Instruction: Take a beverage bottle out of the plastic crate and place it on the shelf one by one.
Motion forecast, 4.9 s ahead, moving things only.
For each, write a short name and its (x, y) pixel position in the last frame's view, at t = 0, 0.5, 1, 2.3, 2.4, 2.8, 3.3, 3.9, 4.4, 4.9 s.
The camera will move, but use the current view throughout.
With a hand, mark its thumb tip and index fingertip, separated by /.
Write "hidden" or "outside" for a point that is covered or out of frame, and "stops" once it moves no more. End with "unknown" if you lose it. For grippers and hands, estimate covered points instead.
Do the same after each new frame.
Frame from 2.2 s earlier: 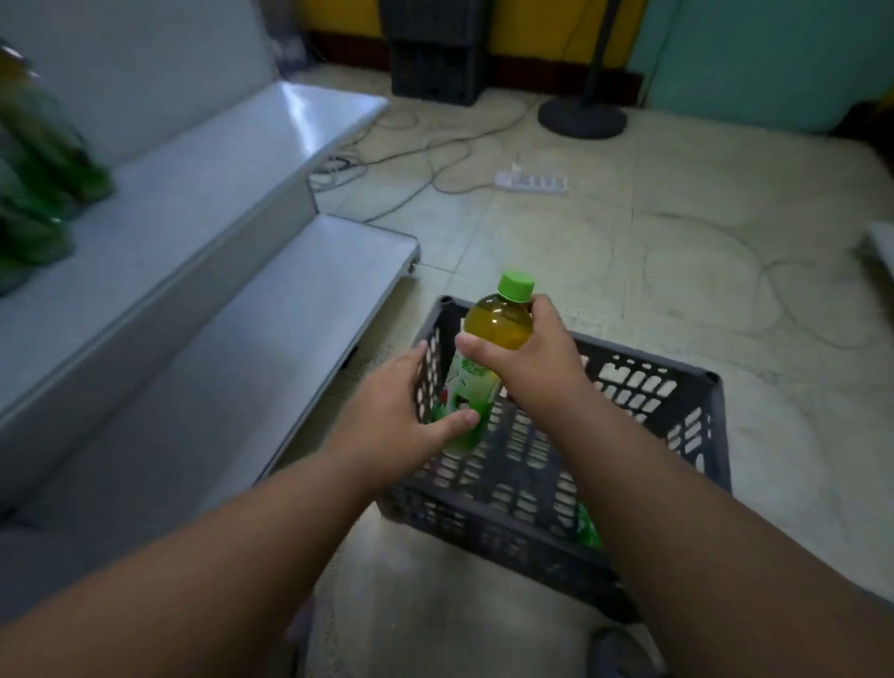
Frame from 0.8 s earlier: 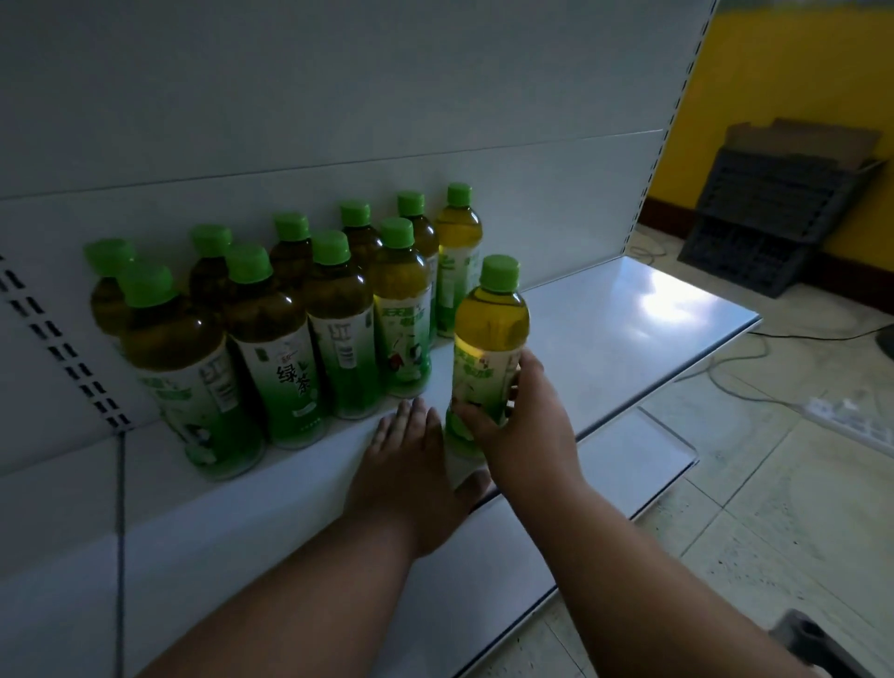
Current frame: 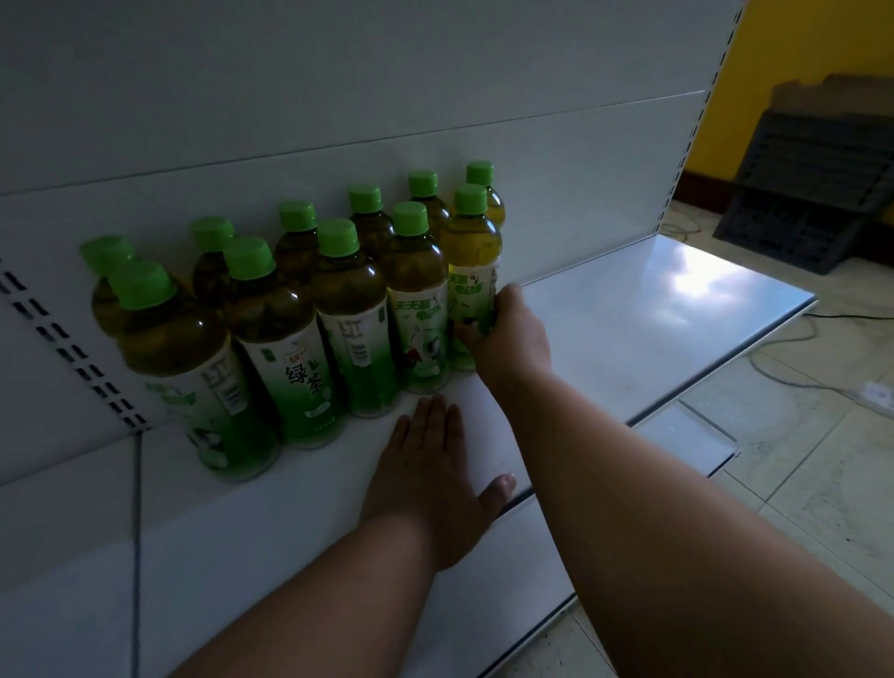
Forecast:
green tea bottle with green cap: hidden hidden hidden outside outside hidden outside (586, 323) (543, 285) (524, 263)
left hand: (507, 468)/(451, 394) (553, 528)/(539, 445) unknown
right hand: (461, 324)/(489, 309) (587, 493)/(629, 410) unknown

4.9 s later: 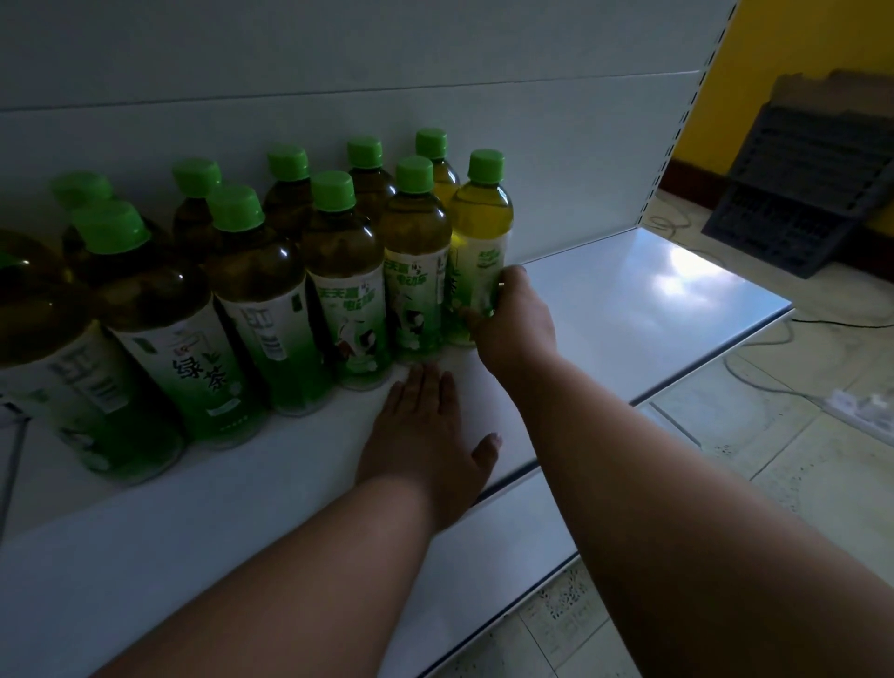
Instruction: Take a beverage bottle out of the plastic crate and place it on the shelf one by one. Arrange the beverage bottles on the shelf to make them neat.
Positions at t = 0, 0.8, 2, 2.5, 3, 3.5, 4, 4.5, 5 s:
green tea bottle with green cap: (73, 370) (73, 370) (28, 385) outside outside stops
green tea bottle with green cap: (175, 335) (175, 335) (175, 335) (175, 335) (158, 362) (184, 344) (142, 355) (139, 368) (139, 368)
left hand: (492, 423)/(443, 358) (194, 570)/(153, 470) (135, 531)/(41, 458) (127, 528)/(23, 461) (107, 542)/outside (10, 340)/outside (74, 369)/outside (71, 306)/outside (102, 180)/(67, 116)
right hand: (463, 310)/(492, 286) (271, 455)/(307, 385) outside outside outside/(23, 234) (90, 243)/(110, 199) (43, 250)/(83, 221) (130, 178)/(149, 141) (207, 210)/(220, 194)

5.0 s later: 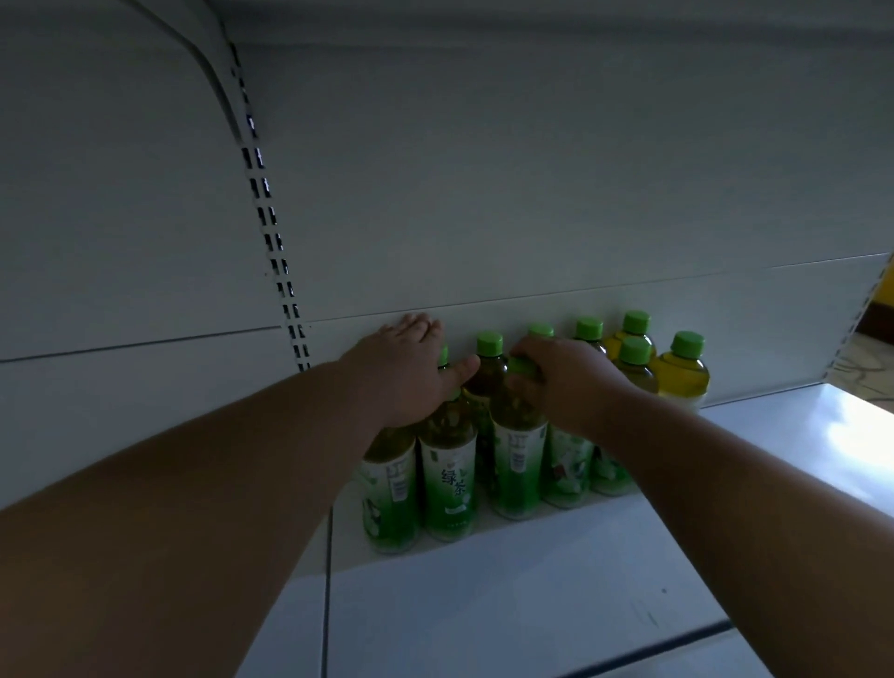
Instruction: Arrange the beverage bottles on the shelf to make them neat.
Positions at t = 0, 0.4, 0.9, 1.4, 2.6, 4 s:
green tea bottle with green cap: (677, 391) (677, 391) (677, 391) (677, 391) (677, 391) (666, 410)
green tea bottle with green cap: (518, 440) (502, 437) (506, 454) stops
left hand: (472, 359)/(438, 314) (460, 360)/(437, 325) (463, 350)/(437, 314) (531, 354)/(509, 317) (613, 349)/(563, 310) (616, 338)/(589, 312)
right hand: (509, 373)/(510, 361) (493, 363)/(506, 355) (558, 330)/(560, 326) (568, 362)/(573, 355) (624, 353)/(626, 333) (668, 355)/(680, 352)

